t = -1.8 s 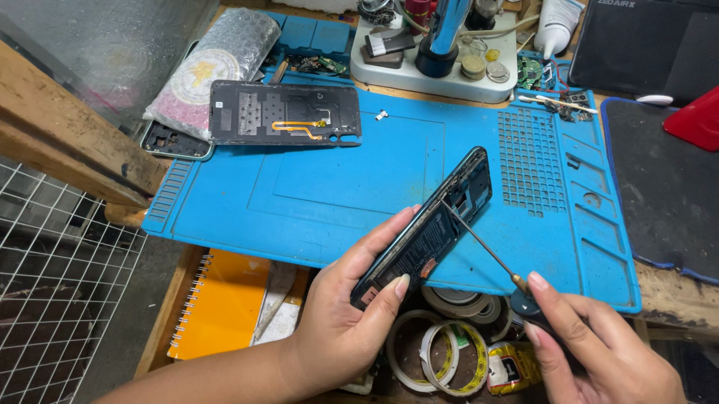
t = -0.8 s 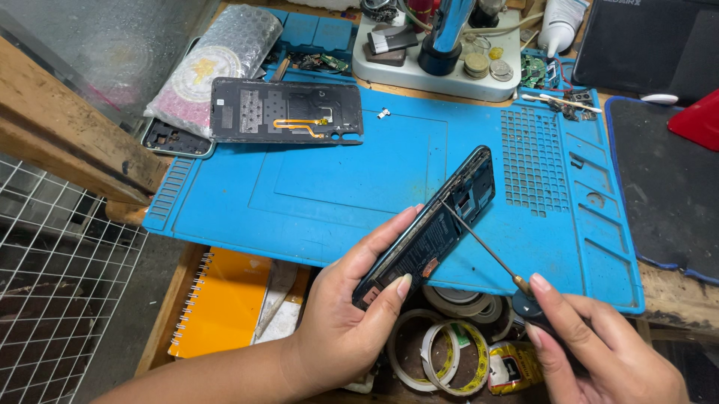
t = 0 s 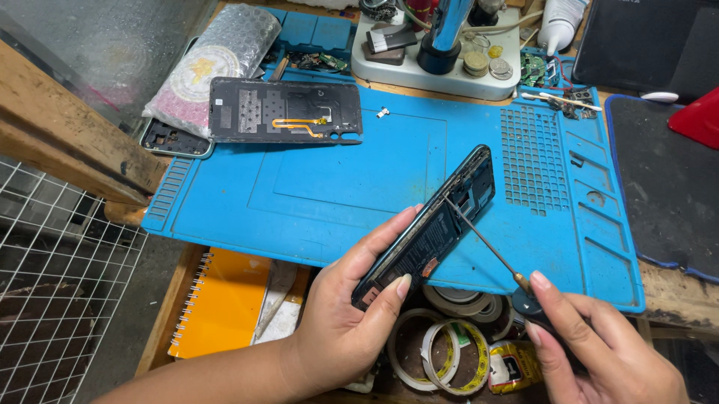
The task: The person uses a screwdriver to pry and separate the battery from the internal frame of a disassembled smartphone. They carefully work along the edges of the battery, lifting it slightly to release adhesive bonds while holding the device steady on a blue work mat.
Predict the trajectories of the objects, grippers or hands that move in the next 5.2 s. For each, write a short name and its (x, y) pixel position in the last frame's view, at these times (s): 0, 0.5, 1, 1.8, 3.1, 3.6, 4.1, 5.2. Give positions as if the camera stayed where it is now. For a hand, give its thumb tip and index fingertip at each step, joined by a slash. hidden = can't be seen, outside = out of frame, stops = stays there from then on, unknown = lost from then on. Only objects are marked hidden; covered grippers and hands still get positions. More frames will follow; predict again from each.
right hand: (538, 328)/(541, 279) (534, 329)/(538, 281) (528, 328)/(532, 282) (530, 327)/(534, 280) (532, 332)/(533, 286) (535, 340)/(538, 296) (541, 346)/(540, 298) (546, 343)/(544, 293)

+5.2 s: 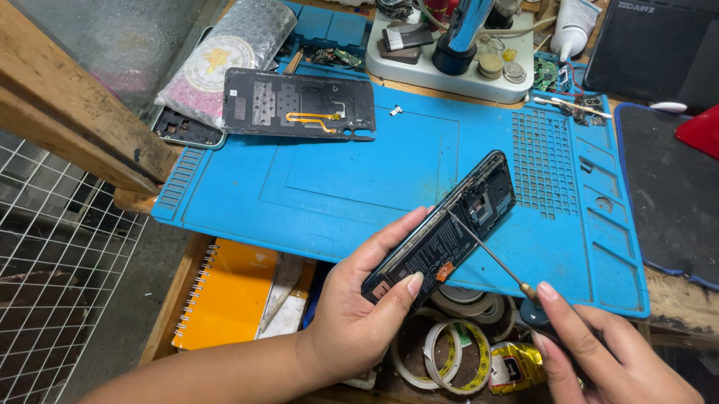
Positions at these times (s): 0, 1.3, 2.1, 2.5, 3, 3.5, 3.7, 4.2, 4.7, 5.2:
opened black smartphone: (442, 236) (444, 236) (443, 236) (444, 236) (428, 225) stops
black-handled screwdriver tool: (528, 291) (538, 294) (508, 295) (521, 293) (558, 328) (514, 338) (504, 345) (542, 347) (522, 366) (525, 375)
left hand: (420, 281)/(424, 214) (420, 286)/(428, 218) (420, 284)/(428, 216) (418, 283)/(429, 217) (410, 267)/(398, 199) (428, 277)/(430, 217) (444, 333)/(463, 289) (410, 313)/(416, 293) (407, 366)/(432, 350) (399, 376)/(417, 354)
right hand: (544, 346)/(545, 297) (557, 348)/(560, 301) (517, 337)/(525, 294) (528, 335)/(537, 291) (570, 370)/(576, 320) (533, 381)/(531, 333) (520, 384)/(522, 341) (560, 349)/(574, 350) (540, 374)/(566, 363) (539, 383)/(571, 369)

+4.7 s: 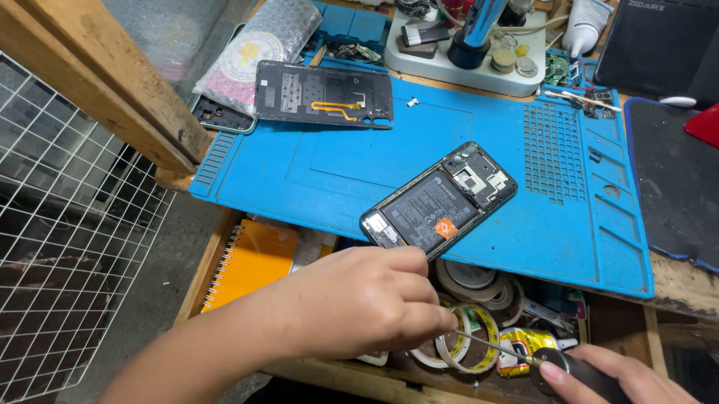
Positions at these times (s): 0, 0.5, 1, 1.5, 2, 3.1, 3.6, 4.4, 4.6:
opened black smartphone: (438, 205) (438, 205) (438, 205) (438, 205) (438, 205) (453, 244) (463, 278) stops
black-handled screwdriver tool: (530, 360) (533, 370) (519, 395) (519, 392) (627, 349) (624, 335) (581, 301) (540, 285) (530, 287)
left hand: (418, 341)/(442, 327) (410, 349)/(428, 330) (371, 377)/(380, 354) (371, 389)/(373, 365) (383, 291)/(347, 278) (409, 267)/(491, 239) (461, 311)/(498, 288) (479, 309)/(469, 285) (473, 308)/(463, 288)
right hand: (548, 368)/(575, 359) (546, 377)/(579, 366) outside/(572, 387) (570, 389)/(556, 368) (630, 330)/(610, 319) (624, 318)/(592, 312) (589, 345)/(599, 303) (573, 330)/(557, 292) (560, 326)/(543, 288)

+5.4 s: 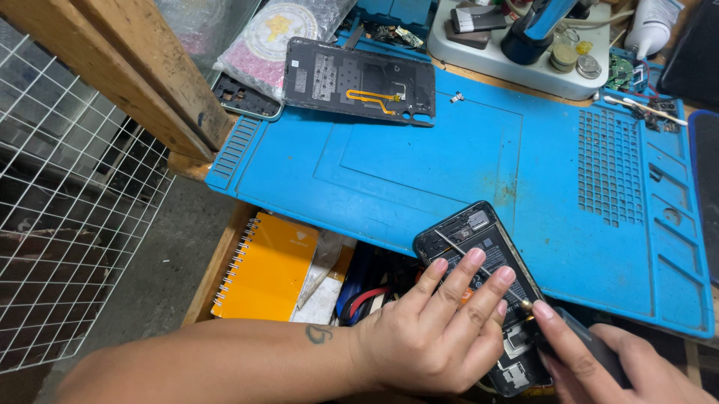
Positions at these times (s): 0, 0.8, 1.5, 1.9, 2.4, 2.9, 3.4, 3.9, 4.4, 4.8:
black-handled screwdriver tool: (528, 306) (538, 305) (540, 302) (536, 303) (532, 304) (531, 302) (539, 300) (543, 298) (539, 302) (544, 299)
right hand: (560, 360)/(544, 320) (563, 359)/(551, 316) (565, 357)/(558, 310) (564, 355)/(553, 313) (560, 358)/(548, 312) (558, 357)/(548, 311) (568, 353)/(554, 309) (570, 355)/(556, 305) (561, 355)/(549, 308) (568, 354)/(556, 304)

